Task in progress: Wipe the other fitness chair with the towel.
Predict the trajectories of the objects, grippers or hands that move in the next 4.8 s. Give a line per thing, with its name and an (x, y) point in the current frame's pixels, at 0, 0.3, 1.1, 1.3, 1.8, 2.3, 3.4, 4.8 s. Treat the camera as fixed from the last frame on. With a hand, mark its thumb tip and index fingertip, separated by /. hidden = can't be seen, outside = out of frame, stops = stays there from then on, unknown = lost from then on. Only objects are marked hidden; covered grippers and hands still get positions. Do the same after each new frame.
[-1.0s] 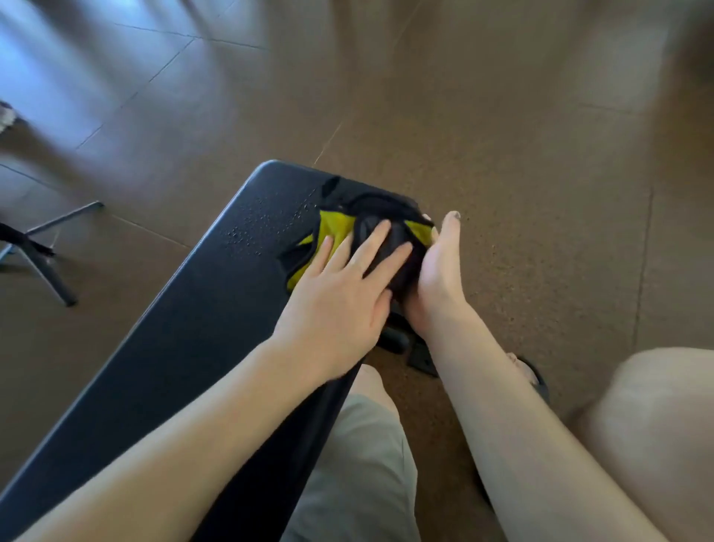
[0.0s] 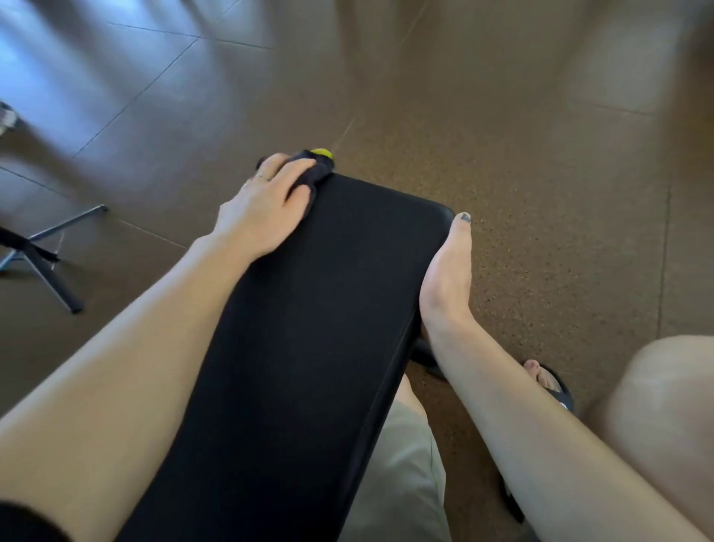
dark gray and yellow towel: (307, 171) (217, 268) (284, 250) (306, 221) (279, 231) (293, 179) (415, 205) (575, 139)
left hand: (301, 185)/(309, 160) (212, 279)/(219, 256) (313, 281)/(317, 237) (338, 250)/(343, 210) (310, 255)/(319, 216) (287, 191)/(285, 163) (454, 255)/(463, 242) (550, 92)/(553, 117)
right hand: (461, 213)/(439, 211) (458, 217)/(440, 214) (460, 220)/(441, 212) (456, 222)/(437, 218) (458, 220)/(437, 214) (459, 221)/(445, 218) (496, 244)/(437, 237) (654, 12)/(581, 80)

